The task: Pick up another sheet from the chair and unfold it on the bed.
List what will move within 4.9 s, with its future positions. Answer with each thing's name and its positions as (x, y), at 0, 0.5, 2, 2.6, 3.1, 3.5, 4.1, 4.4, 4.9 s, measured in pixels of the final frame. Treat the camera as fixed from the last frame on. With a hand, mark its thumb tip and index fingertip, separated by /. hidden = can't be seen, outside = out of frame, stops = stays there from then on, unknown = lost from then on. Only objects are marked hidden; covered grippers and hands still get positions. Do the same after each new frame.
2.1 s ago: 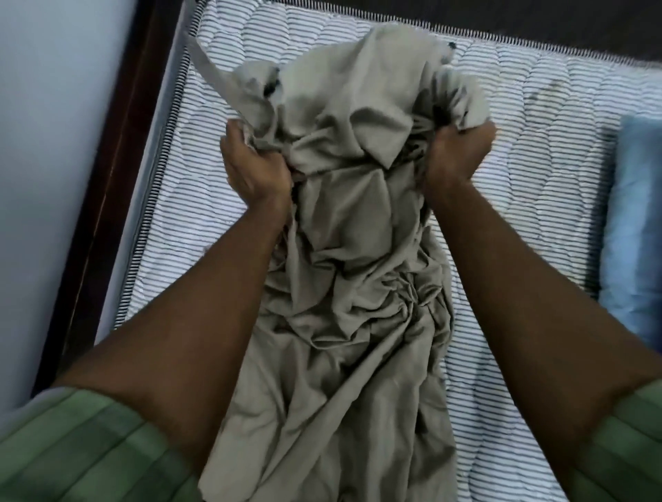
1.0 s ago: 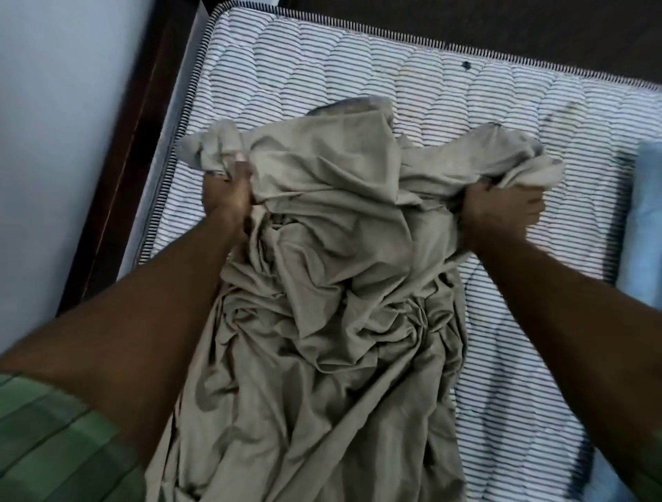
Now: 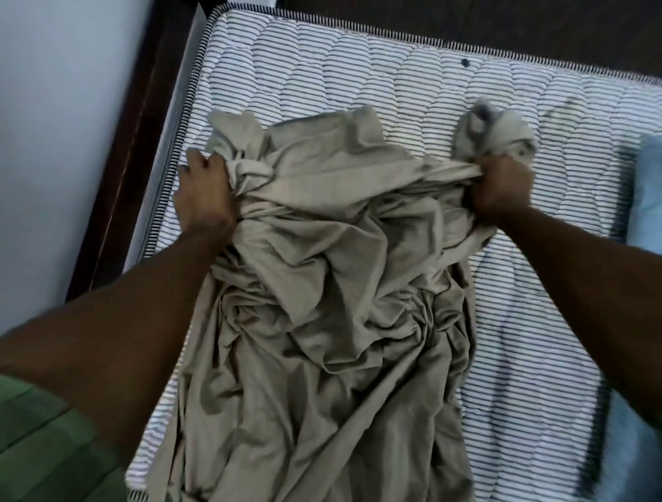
beige bed sheet: (336, 305) (335, 305) (332, 278) (310, 264) (325, 257) stops
stack of purple and blue pillows: (648, 223) (648, 223) (648, 223) (648, 223) (648, 223) outside outside outside outside
left hand: (222, 198)/(211, 171) (285, 166)/(266, 149) (269, 237)/(250, 214) (381, 285)/(382, 266) outside outside outside/(589, 310) outside/(608, 321) outside
right hand: (463, 183)/(470, 178) (340, 224)/(335, 183) (314, 233)/(321, 199) (391, 290)/(387, 265) outside outside outside outside outside

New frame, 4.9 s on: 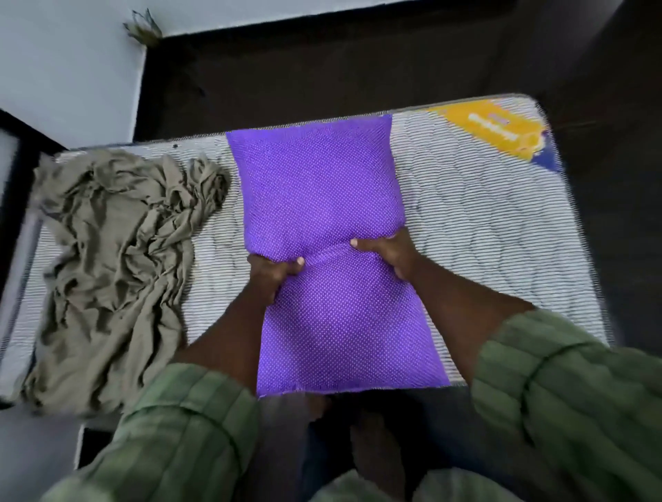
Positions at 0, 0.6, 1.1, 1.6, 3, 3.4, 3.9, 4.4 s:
beige bed sheet: (114, 269) (114, 269) (114, 269) (114, 269) (114, 269) (114, 269) (114, 269) (124, 260)
stack of purple and blue pillows: (329, 254) (430, 249) (525, 239) (509, 209) (476, 211) (476, 211) hidden hidden
left hand: (307, 264)/(282, 265) (462, 280)/(392, 262) (596, 248)/(502, 230) (559, 204)/(507, 168) (237, 379)/(247, 357) (86, 399)/(101, 382) outside outside
right hand: (358, 246)/(382, 229) (551, 263)/(553, 235) outside (589, 197)/(609, 162) (255, 364)/(247, 338) (105, 384)/(108, 368) outside (19, 412)/(26, 393)

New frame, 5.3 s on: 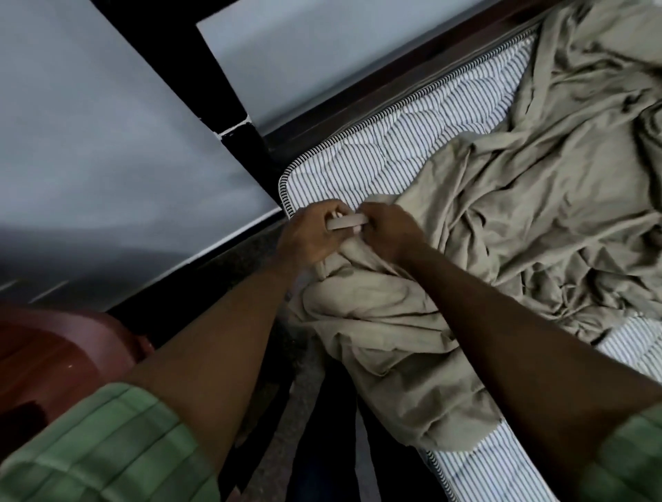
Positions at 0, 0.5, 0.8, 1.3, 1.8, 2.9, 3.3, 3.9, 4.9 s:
beige bed sheet: (507, 238) (510, 231) (513, 242) (522, 232) (509, 246) (491, 259) (481, 235) (515, 218) (496, 236)
left hand: (357, 229)/(350, 223) (315, 253)/(309, 238) (350, 292)/(337, 293) (365, 289)/(351, 293) (276, 216)/(268, 216) (307, 230)/(297, 211) (286, 217)/(261, 192) (388, 214)/(398, 202) (428, 94)/(424, 95)
right hand: (362, 221)/(355, 214) (379, 219)/(401, 183) (369, 289)/(379, 277) (381, 330)/(383, 319) (363, 370)/(386, 372) (384, 178)/(382, 179) (364, 192)/(383, 159) (430, 217)/(435, 219) (522, 235)/(531, 223)

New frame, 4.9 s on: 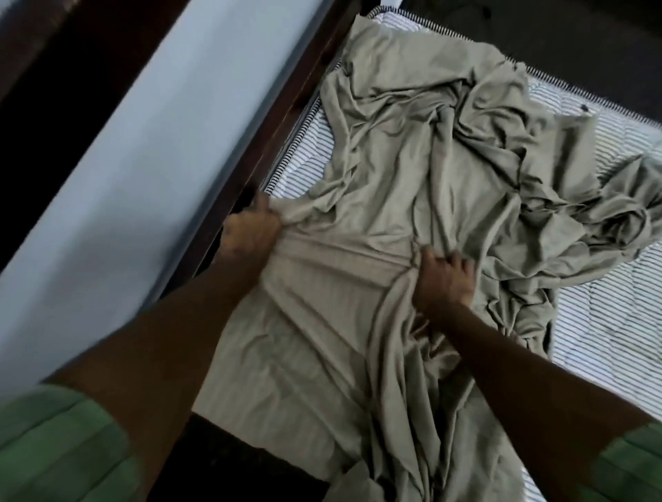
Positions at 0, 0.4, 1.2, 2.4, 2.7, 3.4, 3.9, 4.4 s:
beige bed sheet: (414, 254) (436, 267) (409, 221) (426, 190) (425, 181) (418, 176) (454, 194) (461, 207)
left hand: (258, 220)/(257, 215) (285, 223)/(282, 195) (362, 144)/(326, 124) (374, 115)/(390, 87) (364, 81)/(369, 61) (379, 86)/(377, 74) (444, 147)/(433, 113) (451, 176)/(451, 136)
right hand: (425, 279)/(426, 260) (373, 245)/(376, 233) (387, 156)/(406, 132) (427, 66)/(443, 26) (439, 60)/(441, 50) (393, 109)/(398, 80) (518, 135)/(540, 125) (488, 206)/(489, 184)

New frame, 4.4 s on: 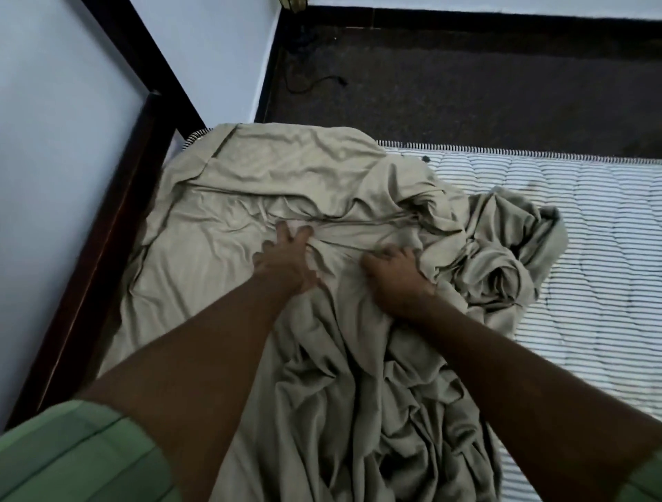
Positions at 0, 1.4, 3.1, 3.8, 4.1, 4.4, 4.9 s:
beige bed sheet: (346, 300) (356, 333) (415, 306) (418, 310) (422, 311) (413, 317) (408, 316)
left hand: (322, 272)/(309, 230) (322, 320)/(310, 268) (338, 181)/(341, 176) (335, 188)/(338, 182) (304, 189)/(295, 188) (385, 231)/(362, 183) (346, 212)/(328, 212)
right hand: (373, 290)/(366, 264) (428, 321)/(434, 298) (507, 258)/(507, 258) (486, 259)/(482, 240) (531, 263)/(538, 244) (440, 224)/(447, 218) (505, 226)/(505, 231)

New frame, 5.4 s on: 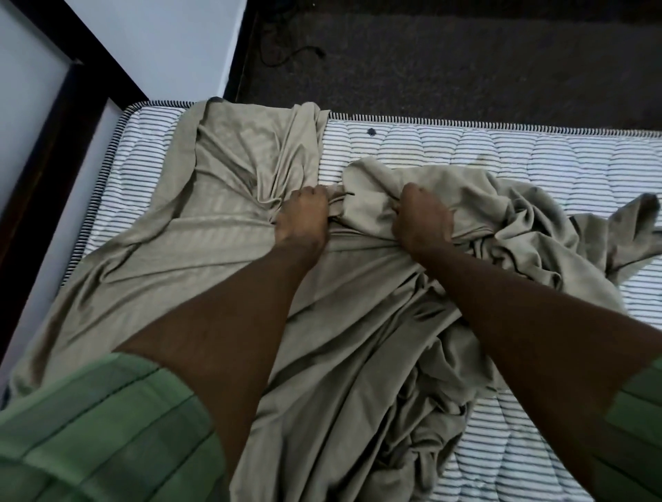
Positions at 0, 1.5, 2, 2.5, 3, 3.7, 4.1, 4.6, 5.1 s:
beige bed sheet: (341, 300) (333, 300) (291, 303) (253, 309) (261, 305) (310, 286) (287, 284) (288, 373) (335, 475)
left hand: (319, 216)/(320, 194) (275, 220)/(251, 186) (217, 227)/(186, 201) (106, 216)/(104, 205) (224, 239)/(228, 215) (320, 215)/(322, 185) (351, 261)/(352, 243) outside outside
right hand: (400, 210)/(407, 201) (367, 197)/(383, 182) (240, 221)/(223, 178) (200, 209)/(208, 161) (245, 196)/(247, 181) (364, 112)/(406, 48) (386, 273)/(395, 267) outside/(393, 473) outside

